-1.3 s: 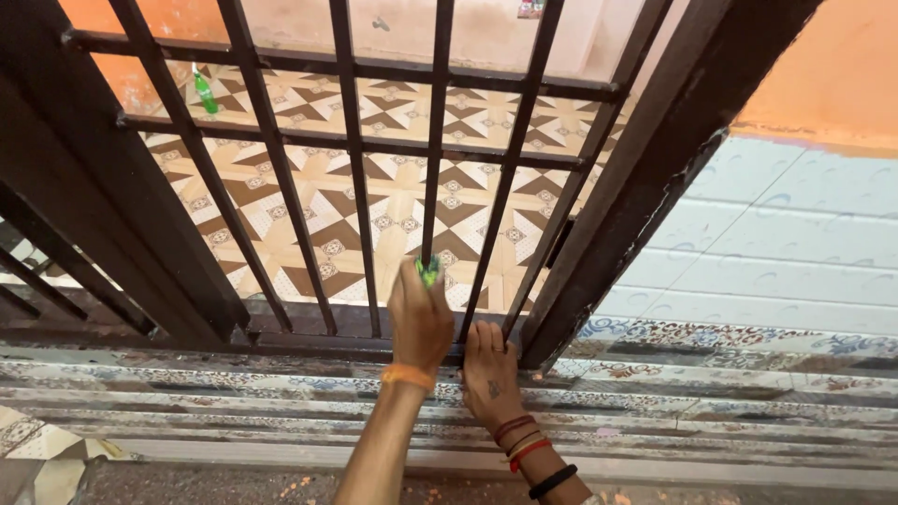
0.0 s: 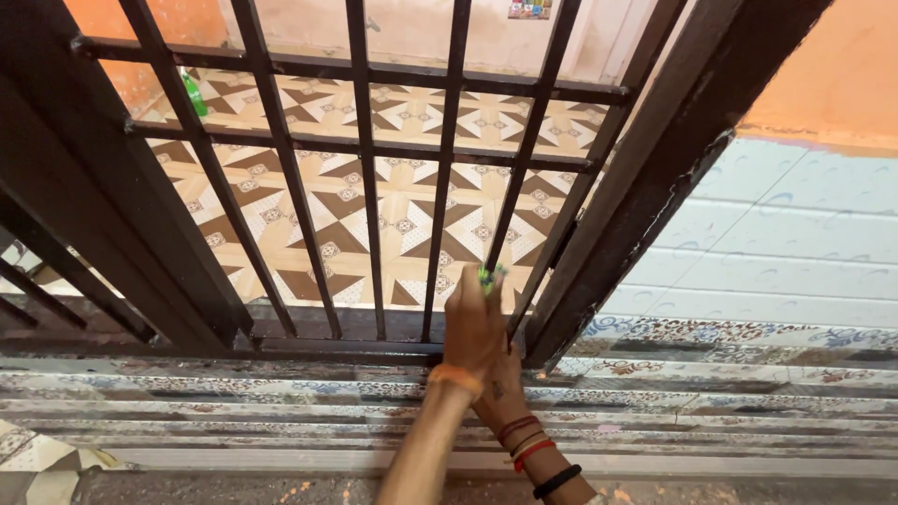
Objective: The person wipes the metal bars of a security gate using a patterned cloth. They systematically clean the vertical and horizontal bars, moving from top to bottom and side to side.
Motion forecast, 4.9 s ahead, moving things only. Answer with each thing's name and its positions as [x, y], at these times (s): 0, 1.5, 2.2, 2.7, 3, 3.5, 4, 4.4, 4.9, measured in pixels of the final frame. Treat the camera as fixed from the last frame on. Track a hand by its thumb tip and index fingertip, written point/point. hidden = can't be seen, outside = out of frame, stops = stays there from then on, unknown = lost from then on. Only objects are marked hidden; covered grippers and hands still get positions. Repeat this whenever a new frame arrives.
green and black patterned cloth: [490, 278] [452, 342] [433, 293] [396, 333] [381, 218] [387, 327] [373, 213] [386, 329] [315, 305]
left hand: [499, 274]/[495, 282] [460, 341]/[457, 323] [441, 291]/[433, 297] [405, 329]/[397, 313] [395, 212]/[393, 220] [398, 320]/[389, 330] [396, 218]/[389, 214] [392, 319]/[386, 316] [335, 296]/[324, 283]
right hand: [457, 372]/[462, 331] [465, 369]/[471, 331] [475, 370]/[473, 330] [479, 367]/[474, 330] [473, 367]/[476, 329] [476, 366]/[478, 330] [471, 367]/[475, 329] [470, 366]/[474, 330] [474, 372]/[476, 330]

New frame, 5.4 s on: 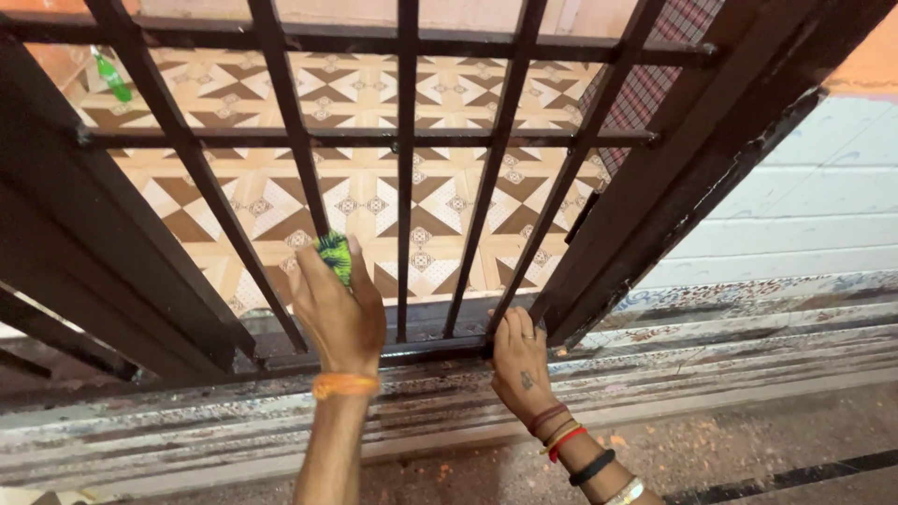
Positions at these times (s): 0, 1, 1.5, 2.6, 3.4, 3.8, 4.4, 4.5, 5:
green and black patterned cloth: [334, 258] [332, 242] [349, 329] [327, 288] [339, 346] [205, 245] [297, 339] [295, 372] [325, 396]
left hand: [352, 243]/[343, 258] [353, 230]/[338, 221] [366, 317]/[360, 316] [346, 269]/[331, 259] [347, 343]/[331, 324] [234, 225]/[187, 223] [309, 329]/[289, 329] [310, 362]/[284, 351] [319, 400]/[294, 405]
right hand: [502, 360]/[497, 315] [472, 361]/[490, 311] [470, 366]/[488, 312] stops

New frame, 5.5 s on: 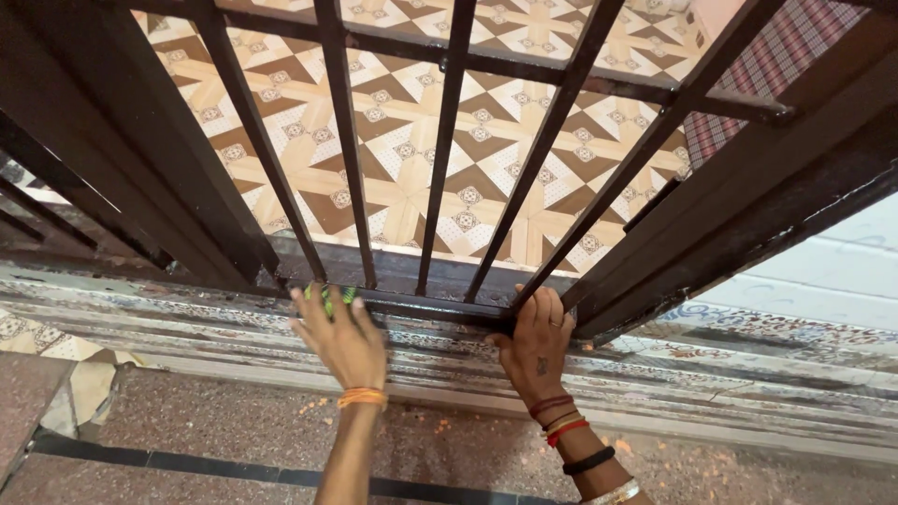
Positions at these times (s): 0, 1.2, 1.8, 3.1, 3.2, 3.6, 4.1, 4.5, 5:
green and black patterned cloth: [331, 296] [412, 295] [385, 304] [492, 319] [493, 320] [332, 291] [363, 303] [496, 356] [486, 361]
left hand: [359, 296]/[339, 285] [416, 315]/[412, 285] [389, 337]/[408, 293] [527, 348]/[523, 303] [508, 355]/[509, 310] [354, 317]/[350, 282] [403, 335]/[384, 298] [503, 376]/[494, 333] [453, 360]/[471, 356]
right hand: [487, 334]/[521, 287] [505, 329]/[521, 285] [506, 354]/[519, 297] [475, 372]/[528, 302] [479, 367]/[530, 303] [490, 367]/[534, 308] [491, 366]/[531, 306] [529, 376]/[541, 334] [502, 364]/[492, 364]

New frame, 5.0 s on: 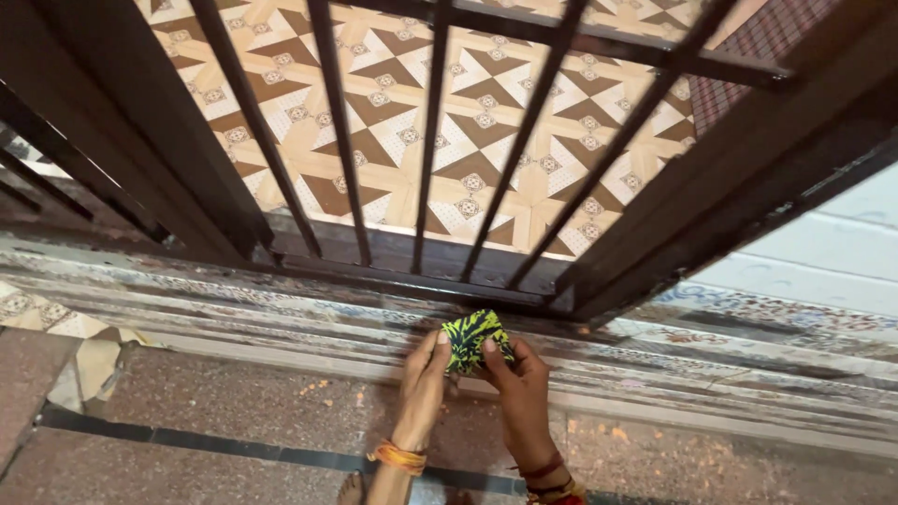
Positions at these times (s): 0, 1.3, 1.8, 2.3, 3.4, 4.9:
green and black patterned cloth: [476, 339] [334, 316] [345, 325] [351, 323] [376, 339] [320, 397]
left hand: [442, 338]/[461, 335] [312, 359]/[329, 319] [323, 379]/[334, 358] [313, 371]/[315, 357] [287, 372]/[278, 338] [306, 359]/[304, 361]
right hand: [491, 342]/[482, 342] [371, 333]/[370, 326] [390, 349]/[389, 337] [404, 339]/[397, 328] [393, 349]/[401, 324] [347, 367]/[354, 358]

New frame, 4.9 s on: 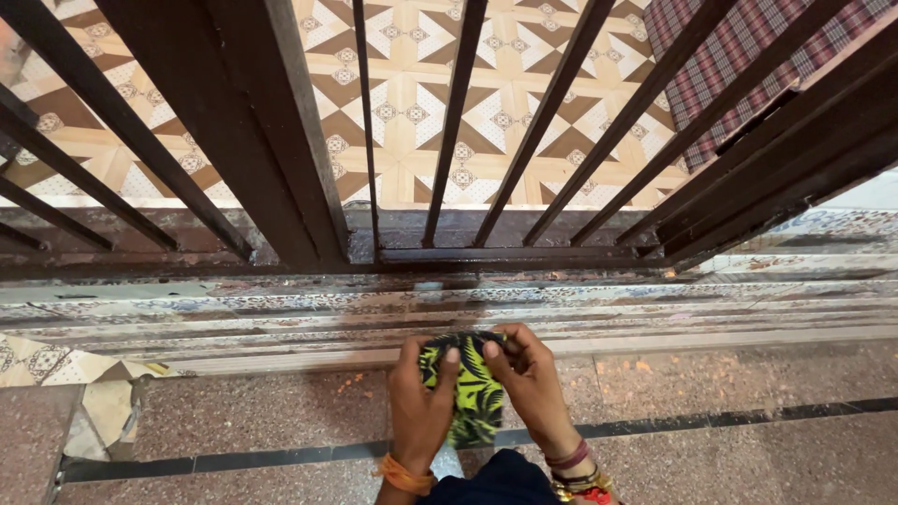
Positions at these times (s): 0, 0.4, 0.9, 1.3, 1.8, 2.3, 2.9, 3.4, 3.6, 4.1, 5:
green and black patterned cloth: [470, 382] [476, 351] [591, 260] [513, 246] [593, 232] [589, 234] [509, 245] [589, 240] [514, 241] [606, 231] [510, 243]
left hand: [454, 349]/[444, 352] [449, 355]/[438, 343] [442, 332]/[433, 303] [434, 285]/[429, 219] [471, 282]/[435, 206] [473, 280]/[441, 201] [465, 274]/[437, 207] [471, 280]/[436, 205] [464, 274]/[438, 207] [473, 278]/[438, 204] [467, 270]/[442, 207]
right hand: [485, 348]/[482, 340] [503, 350]/[512, 342] [573, 269]/[581, 259] [478, 289]/[498, 252] [528, 272]/[565, 254] [559, 286]/[575, 252] [494, 305]/[495, 252] [551, 285]/[567, 246] [501, 289]/[499, 245] [559, 283]/[578, 236] [503, 300]/[501, 249]

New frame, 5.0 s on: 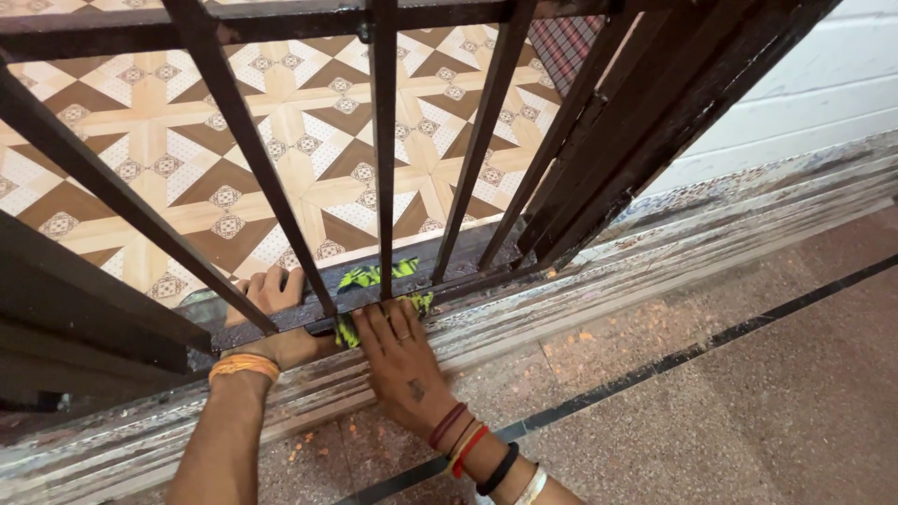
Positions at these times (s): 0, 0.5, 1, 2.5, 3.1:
green and black patterned cloth: [382, 296] [442, 272] [482, 252] [415, 288] [440, 278]
right hand: [391, 359]/[371, 307] [426, 339]/[424, 280] [458, 320]/[455, 268] [431, 332]/[405, 300] [448, 323]/[430, 291]

